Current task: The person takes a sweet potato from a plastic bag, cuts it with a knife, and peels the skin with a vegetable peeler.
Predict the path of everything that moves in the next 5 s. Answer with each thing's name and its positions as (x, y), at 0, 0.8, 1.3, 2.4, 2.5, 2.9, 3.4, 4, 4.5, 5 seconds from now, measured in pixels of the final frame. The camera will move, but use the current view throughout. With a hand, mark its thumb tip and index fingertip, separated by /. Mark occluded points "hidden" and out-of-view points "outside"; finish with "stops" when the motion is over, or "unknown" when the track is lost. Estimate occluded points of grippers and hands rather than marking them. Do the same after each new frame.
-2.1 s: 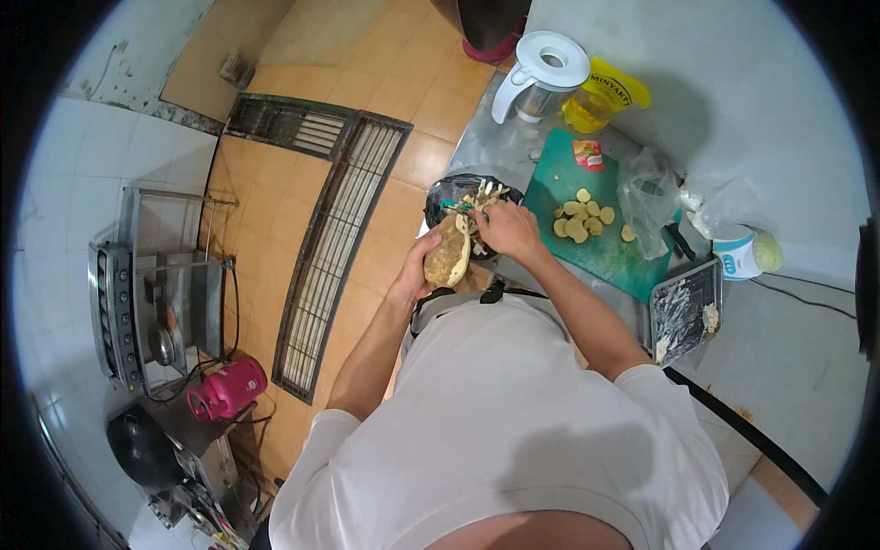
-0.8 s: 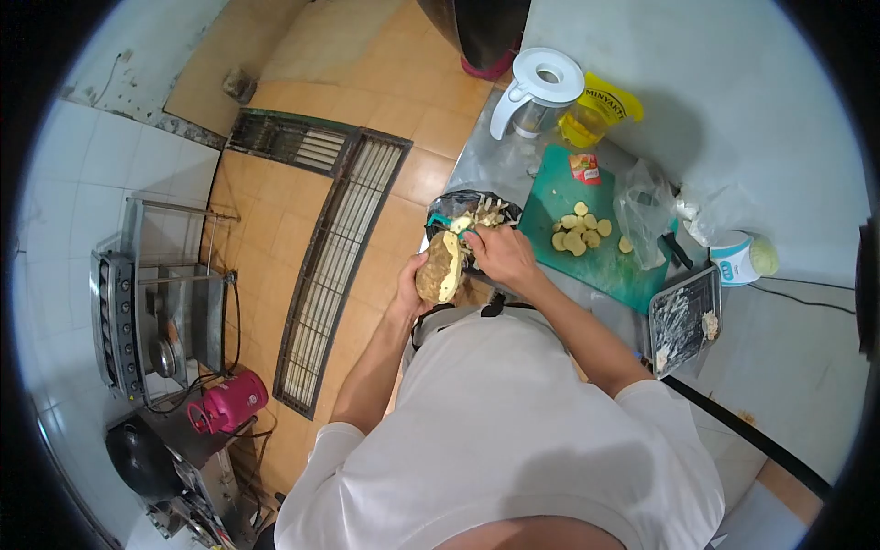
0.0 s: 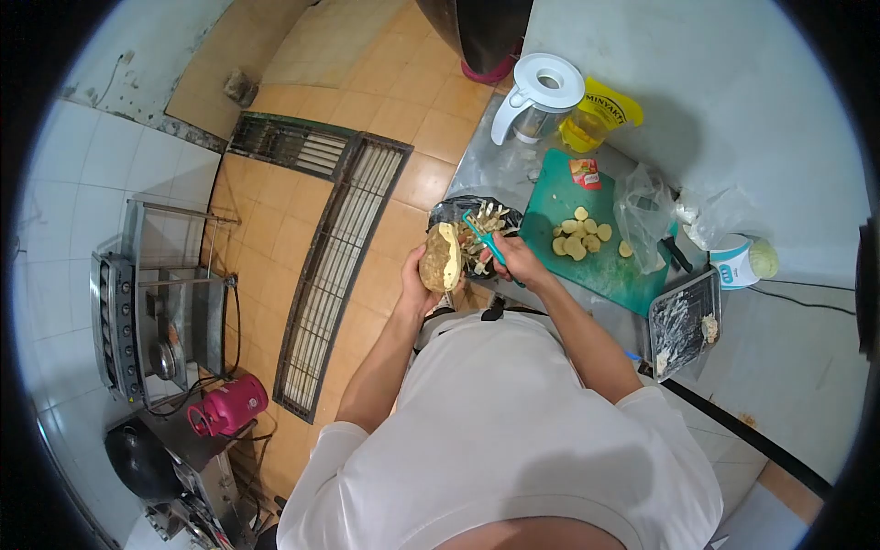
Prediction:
partly peeled sweet potato: (440, 258) (443, 245) (453, 242) (439, 243) (438, 242) (440, 245) (447, 249) (464, 264) (457, 254) (460, 255)
teal vegetable peeler: (487, 239) (483, 234) (469, 248) (454, 236) (451, 236) (453, 240) (465, 224) (467, 227) (470, 243) (472, 243)
left hand: (419, 245)/(448, 241) (419, 234)/(455, 229) (432, 213)/(467, 218) (415, 217)/(446, 219) (412, 216)/(444, 218) (419, 217)/(450, 222) (425, 222)/(460, 230) (446, 236)/(471, 242) (437, 225)/(469, 233) (438, 227)/(473, 238)
right hand: (495, 231)/(487, 260) (487, 243)/(488, 256) (486, 259)/(496, 257) (466, 245)/(485, 250) (463, 245)/(483, 250) (466, 249)/(484, 250) (480, 235)/(495, 243) (482, 237)/(496, 248) (483, 250)/(495, 262) (486, 251)/(498, 265)

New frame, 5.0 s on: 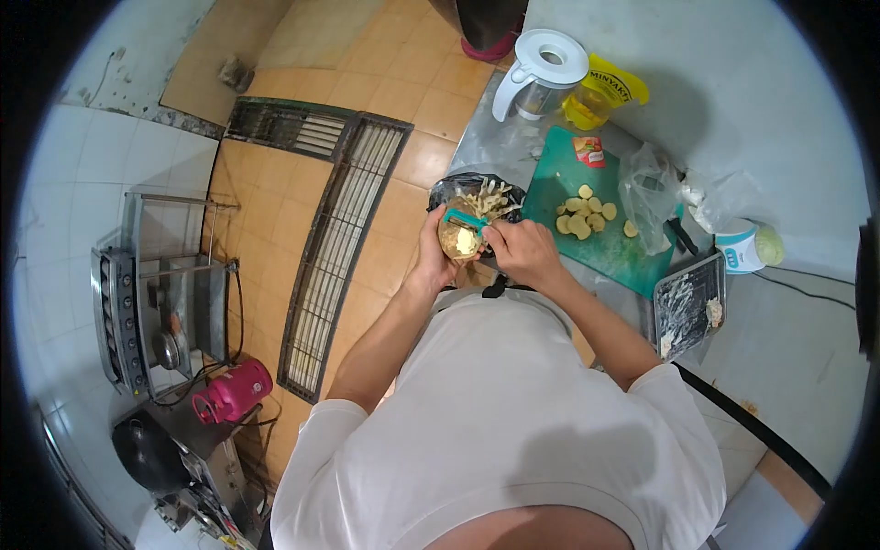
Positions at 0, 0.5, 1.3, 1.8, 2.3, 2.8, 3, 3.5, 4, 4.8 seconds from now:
partly peeled sweet potato: (461, 234) (461, 243) (453, 236) (457, 242) (452, 249) (440, 235) stops
teal vegetable peeler: (473, 221) (472, 208) (469, 221) (467, 208) (467, 210) (491, 227) (493, 227) (491, 227) (498, 226) (497, 215)
left hand: (438, 205)/(474, 216) (441, 217)/(468, 220) (432, 210)/(465, 217) (437, 219)/(469, 222) (431, 228)/(461, 229) (415, 221)/(451, 218) (416, 220)/(453, 218) (422, 219)/(464, 217) (419, 217)/(460, 215) (418, 218)/(454, 214)
right hand: (487, 229)/(500, 243) (483, 219)/(498, 231) (481, 229)/(495, 240) (482, 213)/(493, 226) (477, 215)/(489, 223) (494, 214)/(488, 245) (497, 209)/(485, 241) (498, 210)/(478, 237) (500, 213)/(476, 232) (503, 219)/(490, 234)

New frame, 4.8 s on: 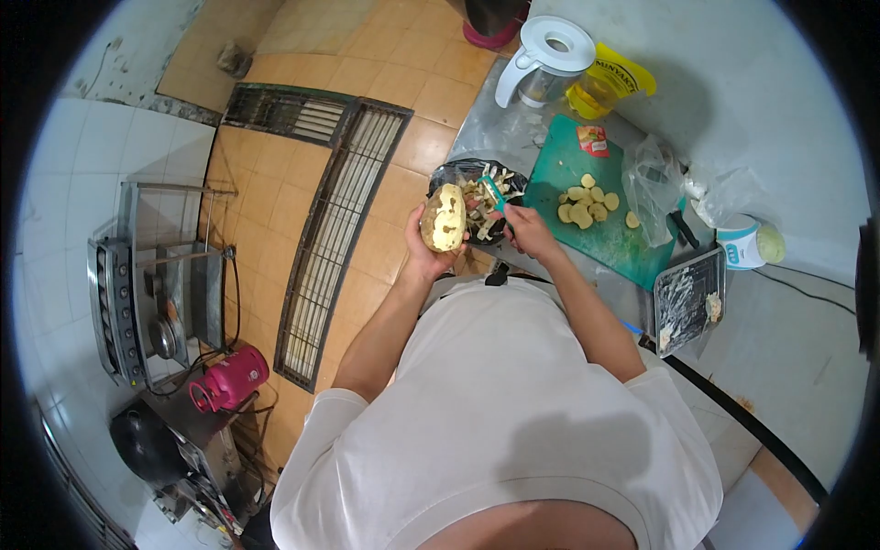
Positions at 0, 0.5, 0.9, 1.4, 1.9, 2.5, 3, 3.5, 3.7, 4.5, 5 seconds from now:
partly peeled sweet potato: (443, 219) (438, 216) (411, 210) (416, 219) (415, 219) (418, 223) (414, 224) (443, 205) (455, 198) (459, 220) (457, 218)
teal vegetable peeler: (499, 202) (493, 206) (519, 204) (542, 183) (501, 201) (496, 203) (480, 200) (466, 210) (468, 206) (486, 190) (469, 208)
left hand: (418, 204)/(455, 199) (412, 204)/(449, 196) (387, 200)/(418, 192) (392, 207)/(426, 196) (393, 208)/(422, 201) (392, 212)/(424, 206) (388, 215)/(420, 203) (413, 192)/(450, 187) (426, 179)/(466, 177) (438, 202)/(469, 203) (436, 194)/(464, 196)
right hand: (505, 206)/(491, 221) (502, 213)/(504, 229) (504, 223)/(520, 221) (516, 207)/(523, 200) (516, 214)/(517, 212) (513, 204)/(515, 206) (496, 201)/(496, 201) (482, 225)/(493, 232) (484, 220)/(497, 227) (497, 197)/(508, 208) (480, 218)/(494, 226)

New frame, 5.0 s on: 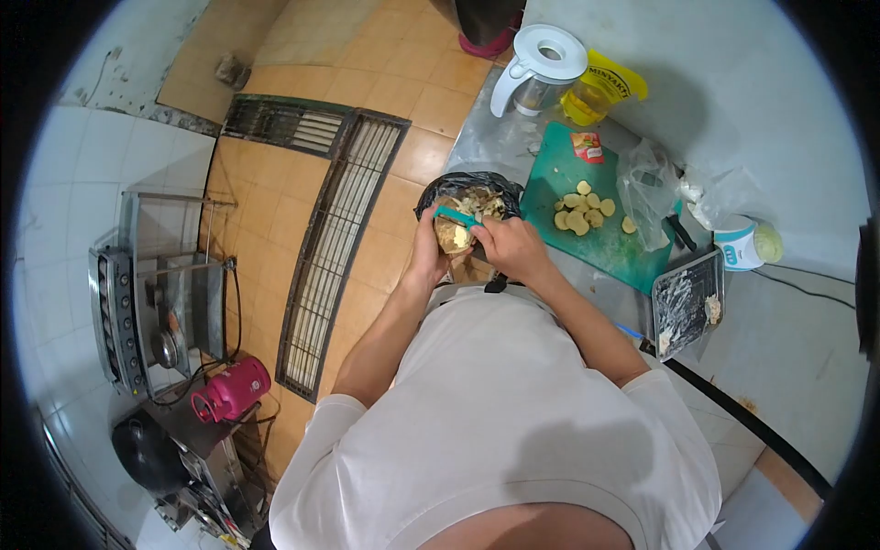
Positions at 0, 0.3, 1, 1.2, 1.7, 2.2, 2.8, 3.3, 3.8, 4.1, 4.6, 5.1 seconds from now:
partly peeled sweet potato: (454, 228) (452, 237) (453, 233) (456, 235) (431, 231) (443, 228) (446, 230) (455, 227) (454, 236) (445, 245) (439, 237) (445, 225)
teal vegetable peeler: (465, 219) (473, 208) (471, 213) (472, 206) (485, 221) (491, 223) (489, 211) (470, 213) (470, 203) (464, 212) (482, 213) (481, 212)
left hand: (433, 205)/(460, 207) (432, 217)/(463, 220) (433, 211)/(463, 215) (435, 214)/(467, 218) (410, 219)/(443, 213) (416, 212)/(452, 213) (427, 212)/(460, 217) (435, 204)/(468, 211) (434, 215)/(465, 220) (424, 225)/(454, 228) (417, 220)/(447, 219) (421, 209)/(452, 208)
right hand: (476, 228)/(490, 236) (482, 220)/(496, 229) (484, 225)/(497, 232) (487, 215)/(499, 226) (492, 214)/(494, 237) (495, 210)/(486, 233) (498, 221)/(500, 221) (484, 224)/(496, 229) (484, 211)/(495, 220) (472, 219)/(484, 229) (488, 211)/(487, 236) (486, 223)/(490, 230)

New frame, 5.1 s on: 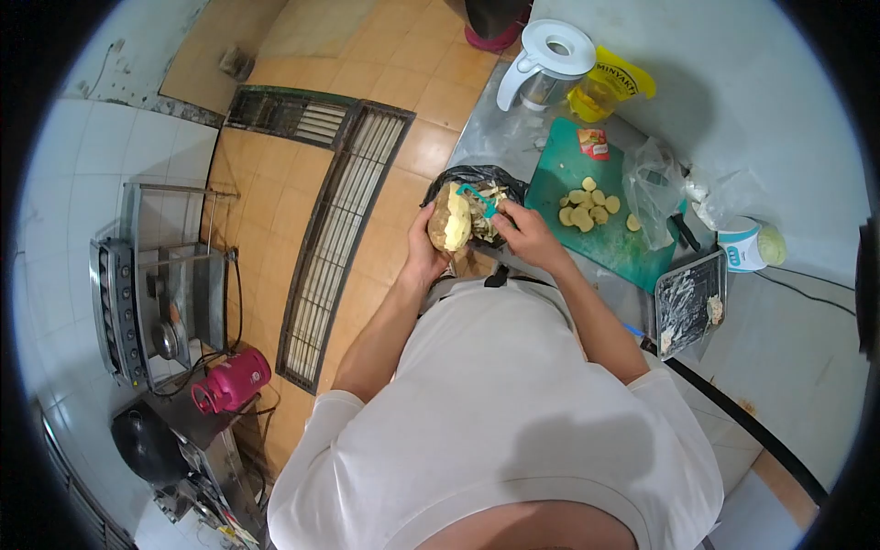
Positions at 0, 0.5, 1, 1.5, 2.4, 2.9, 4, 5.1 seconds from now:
partly peeled sweet potato: (450, 219) (455, 207) (456, 224) (443, 228) (454, 210) (447, 224) (445, 193) (459, 211)
teal vegetable peeler: (487, 206) (470, 219) (474, 196) (490, 212) (470, 202) (465, 198) (487, 205) (469, 219)
left hand: (426, 202)/(458, 202) (429, 189)/(466, 195) (431, 203)/(467, 208) (420, 212)/(455, 214) (432, 192)/(464, 195) (426, 205)/(457, 209) (420, 183)/(448, 174) (442, 184)/(473, 190)
right hand: (492, 217)/(496, 225) (482, 230)/(493, 226) (487, 208)/(501, 216) (492, 208)/(497, 233) (480, 211)/(492, 218) (475, 207)/(485, 216) (493, 215)/(493, 231) (485, 227)/(501, 229)

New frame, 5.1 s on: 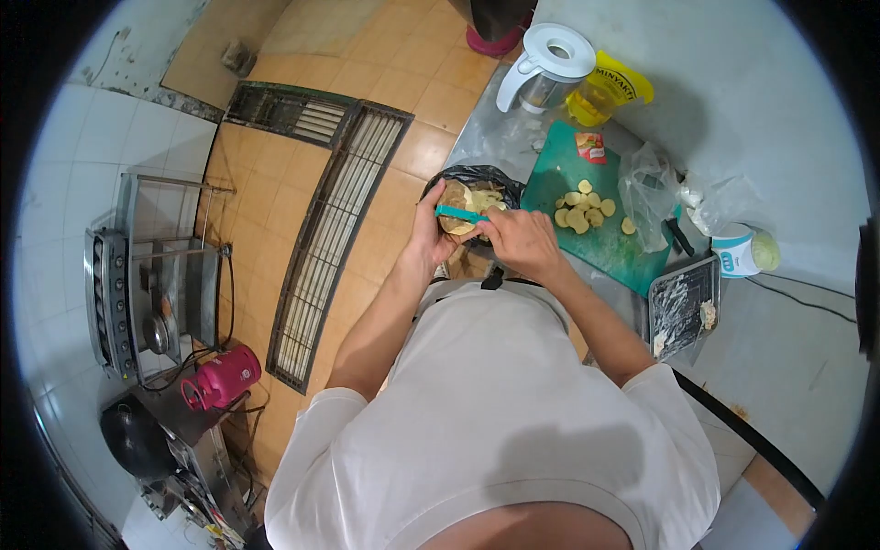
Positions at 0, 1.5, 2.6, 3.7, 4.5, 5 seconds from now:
partly peeled sweet potato: (457, 208) (457, 224) (443, 220) (450, 214) (439, 235) (448, 219)
teal vegetable peeler: (466, 214) (470, 201) (483, 190) (461, 211) (483, 212) (482, 203)
left hand: (440, 180)/(471, 187) (437, 203)/(464, 205) (424, 209)/(455, 206) (428, 194)/(458, 197) (422, 221)/(450, 219) (430, 197)/(461, 203)
right hand: (482, 223)/(498, 225) (483, 211)/(498, 221) (495, 196)/(504, 203) (476, 221)/(486, 223) (487, 210)/(487, 234) (491, 216)/(498, 211)

